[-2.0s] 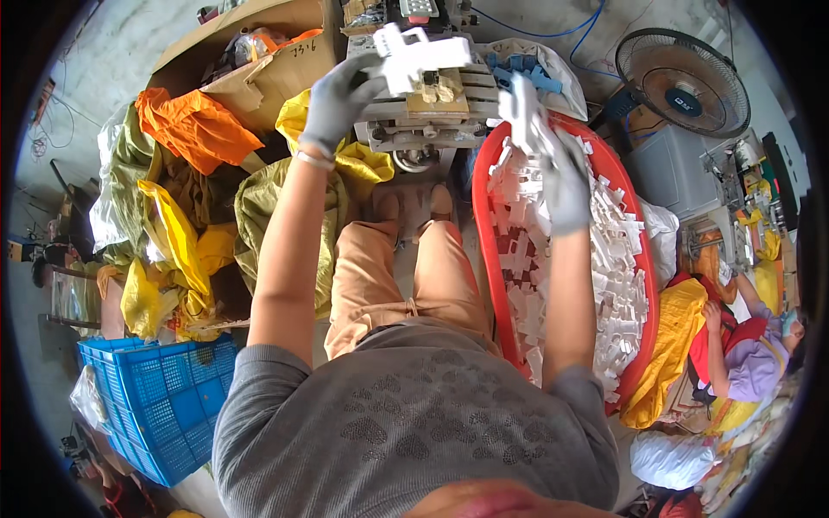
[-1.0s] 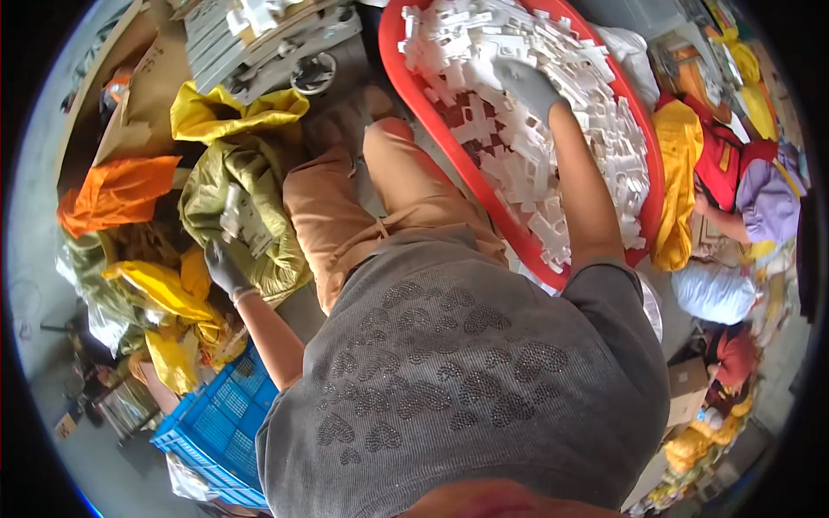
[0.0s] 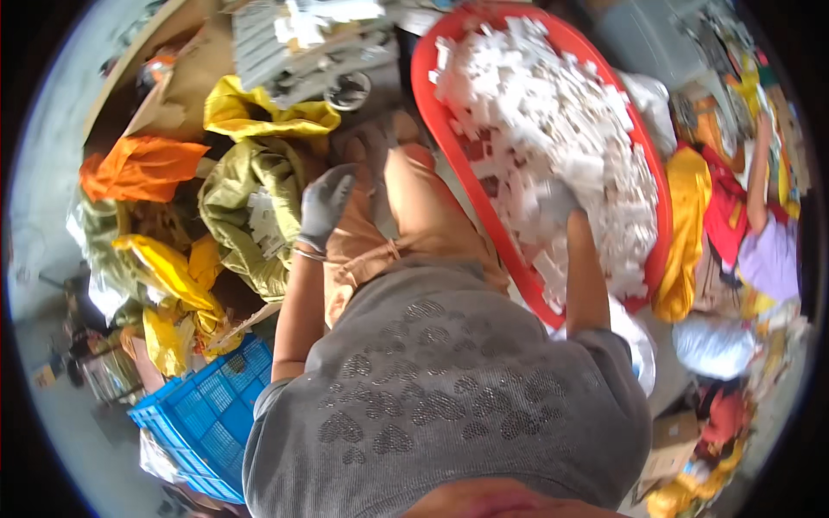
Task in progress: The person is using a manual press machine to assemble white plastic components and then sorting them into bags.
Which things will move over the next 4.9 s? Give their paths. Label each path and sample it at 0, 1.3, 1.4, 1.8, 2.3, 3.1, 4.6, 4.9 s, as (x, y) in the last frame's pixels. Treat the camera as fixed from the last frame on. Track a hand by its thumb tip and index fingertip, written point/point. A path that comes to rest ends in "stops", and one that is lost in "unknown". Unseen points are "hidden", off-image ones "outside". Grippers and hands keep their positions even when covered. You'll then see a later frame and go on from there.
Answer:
white plastic toy gun shell: (315, 18) (232, 160) (230, 174) hidden hidden hidden hidden hidden
white plastic toy gun shell: (526, 205) (329, 17) (319, 17) (325, 14) (325, 14) (325, 14) hidden hidden
white plastic toy gun shell: hidden hidden hidden hidden hidden (541, 158) (322, 18) (322, 18)
left hand: (349, 177)/(350, 168) (231, 192)/(222, 185) (232, 200)/(224, 193) (250, 232)/(246, 227) (298, 194)/(298, 186) (276, 60)/(270, 45) (275, 219)/(277, 213) (300, 207)/(299, 200)
right hand: (539, 197)/(537, 180) (364, 16)/(348, 2) (382, 11)/outside (561, 179)/(566, 171) (534, 181)/(530, 172) (561, 172)/(560, 155) (519, 191)/(522, 180) (509, 158)/(517, 151)

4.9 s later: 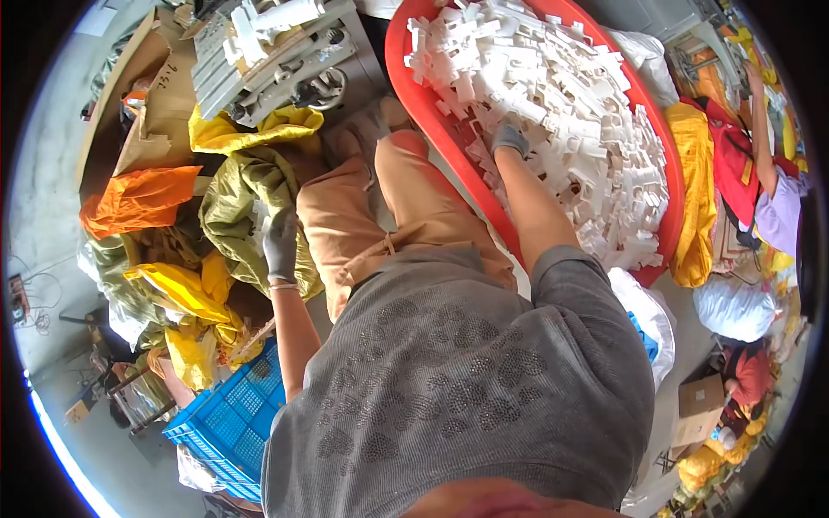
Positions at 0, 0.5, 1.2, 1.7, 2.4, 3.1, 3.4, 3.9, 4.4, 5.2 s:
white plastic toy gun shell: (263, 26) (263, 26) (259, 21) (193, 187) (237, 200) hidden hidden hidden hidden hidden
white plastic toy gun shell: hidden hidden (483, 67) (254, 26) (258, 30) (256, 30) (256, 30) (256, 30) (262, 23) (255, 220)
white plastic toy gun shell: hidden hidden hidden hidden hidden hidden (514, 111) (522, 154) (517, 94) (250, 32)
left hand: (290, 214)/(289, 207) (268, 208)/(266, 199) (241, 54)/(230, 37) (204, 216)/(193, 211) (238, 228)/(233, 224) (267, 220)/(269, 213) (264, 219)/(266, 212) (213, 159)/(207, 149) (244, 53)/(232, 36) (243, 244)/(234, 243)
right hand: (500, 127)/(507, 118) (531, 180)/(530, 160) (520, 94)/(516, 72) (308, 13)/outside (308, 17)/(298, 2) (517, 182)/(515, 171) (527, 127)/(534, 117) (544, 161)/(542, 145) (542, 117)/(536, 103) (319, 8)/outside

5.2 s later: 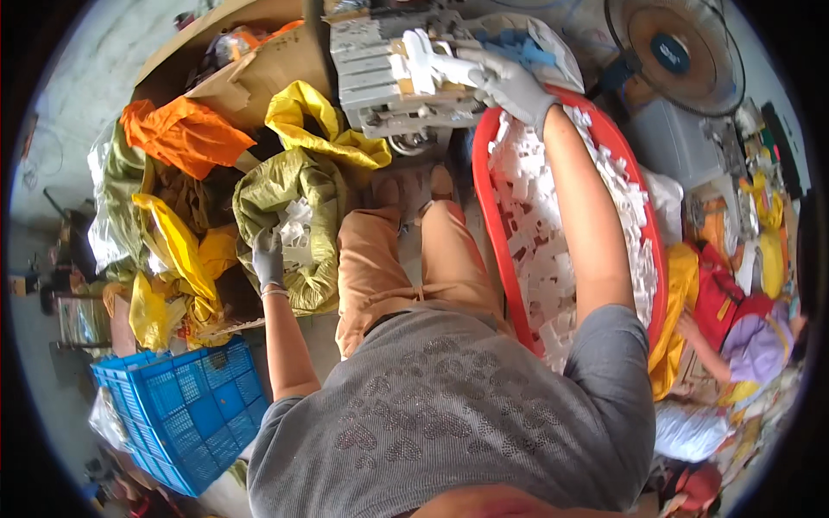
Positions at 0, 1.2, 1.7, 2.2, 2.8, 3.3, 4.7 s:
white plastic toy gun shell: (429, 63) (429, 64) (429, 64) (428, 59) (279, 177) hidden hidden
white plastic toy gun shell: hidden hidden (542, 265) (563, 200) (424, 56) (438, 65) (438, 65)
left hand: (276, 233)/(266, 228) (335, 224)/(335, 220) (319, 163)/(319, 151) (401, 72)/(398, 50) (273, 203)/(263, 194) (273, 230)/(267, 225) (314, 145)/(314, 134)
right hand: (474, 76)/(463, 59) (526, 270)/(529, 268) (552, 276)/(558, 258) (584, 225)/(583, 213) (465, 69)/(457, 58) (549, 166)/(547, 154) (519, 284)/(522, 267)

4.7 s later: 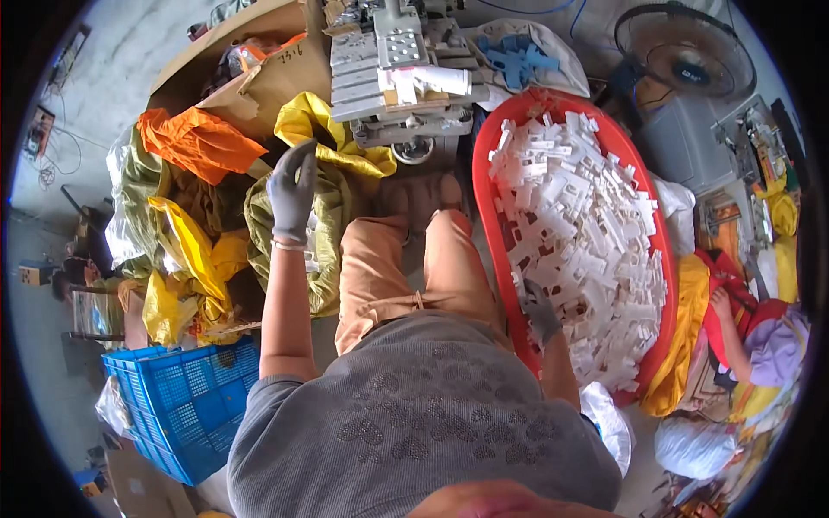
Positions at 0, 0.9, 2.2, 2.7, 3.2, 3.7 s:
white plastic toy gun shell: (417, 82) (297, 136) hidden hidden hidden hidden
white plastic toy gun shell: (521, 285) (446, 72) (419, 77) (419, 77) (419, 77) (414, 71)
white plastic toy gun shell: hidden hidden hidden (510, 269) (519, 290) (539, 253)
left hand: (310, 157)/(311, 146) (290, 167)/(280, 155) (325, 241)/(326, 235) (326, 238)/(328, 235) (321, 178)/(322, 170) (390, 85)/(383, 60)
right hand: (521, 297)/(526, 280) (484, 106)/(476, 75) (545, 268)/(543, 257) (517, 277)/(523, 268) (511, 307)/(523, 281) (540, 275)/(543, 256)

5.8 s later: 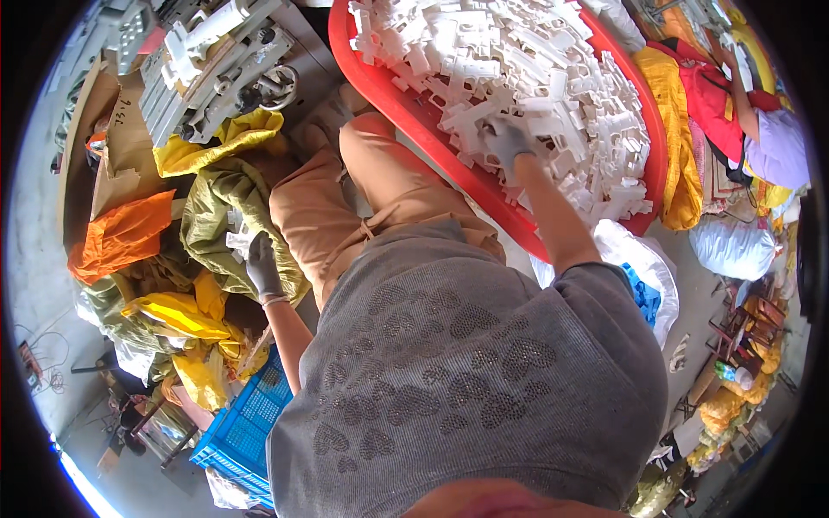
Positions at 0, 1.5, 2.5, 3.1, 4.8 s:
white plastic toy gun shell: (194, 44) (196, 195) hidden hidden hidden
white plastic toy gun shell: (468, 122) (239, 23) (204, 39) stops
white plastic toy gun shell: hidden hidden hidden (540, 113) (237, 24)
left hand: (262, 240)/(263, 233) (186, 241)/(178, 240) (268, 228)/(267, 221) (266, 230)/(265, 224) (222, 254)/(218, 250)
right hand: (486, 131)/(486, 125) (244, 24)/(214, 18) (510, 154)/(508, 139) (513, 125)/(528, 119) (253, 23)/(225, 14)

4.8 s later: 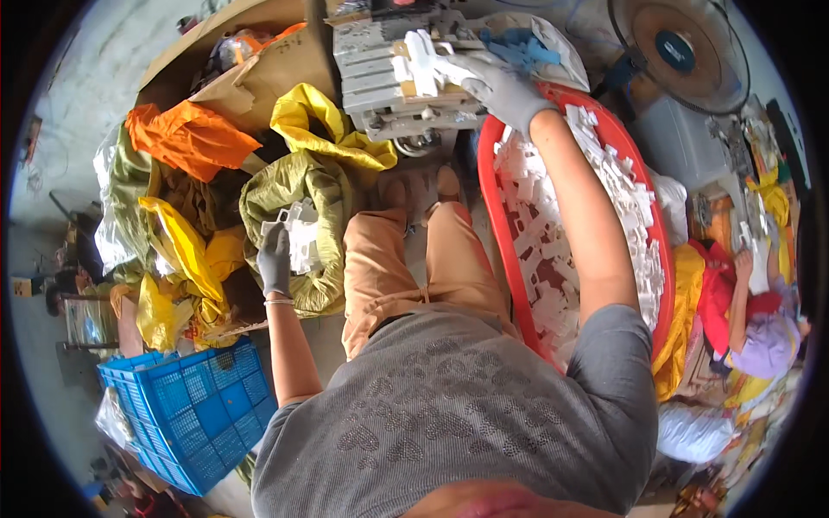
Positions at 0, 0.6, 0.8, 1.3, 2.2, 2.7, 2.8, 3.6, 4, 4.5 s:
white plastic toy gun shell: (427, 63) (397, 54) (397, 54) (397, 54) (424, 66) (340, 96) (306, 130) hidden hidden hidden
white plastic toy gun shell: hidden hidden hidden (554, 225) (554, 215) (459, 56) (428, 57) (429, 64) stops
left hand: (283, 232)/(278, 225) (327, 230)/(329, 221) (340, 230)/(341, 222) (341, 232)/(343, 225) (385, 83)/(382, 59) (321, 126)/(306, 108) (296, 163)/(281, 146) (278, 245)/(273, 239) (350, 257)/(348, 251) (351, 269)/(350, 265)
right hand: (463, 82)/(450, 57) (587, 284)/(609, 268) (581, 292)/(604, 271) (559, 254)/(557, 242) (551, 244)/(563, 219) (490, 88)/(483, 56) (467, 78)/(451, 50) (580, 238)/(583, 227) (562, 221)/(567, 197) (579, 257)/(575, 242)

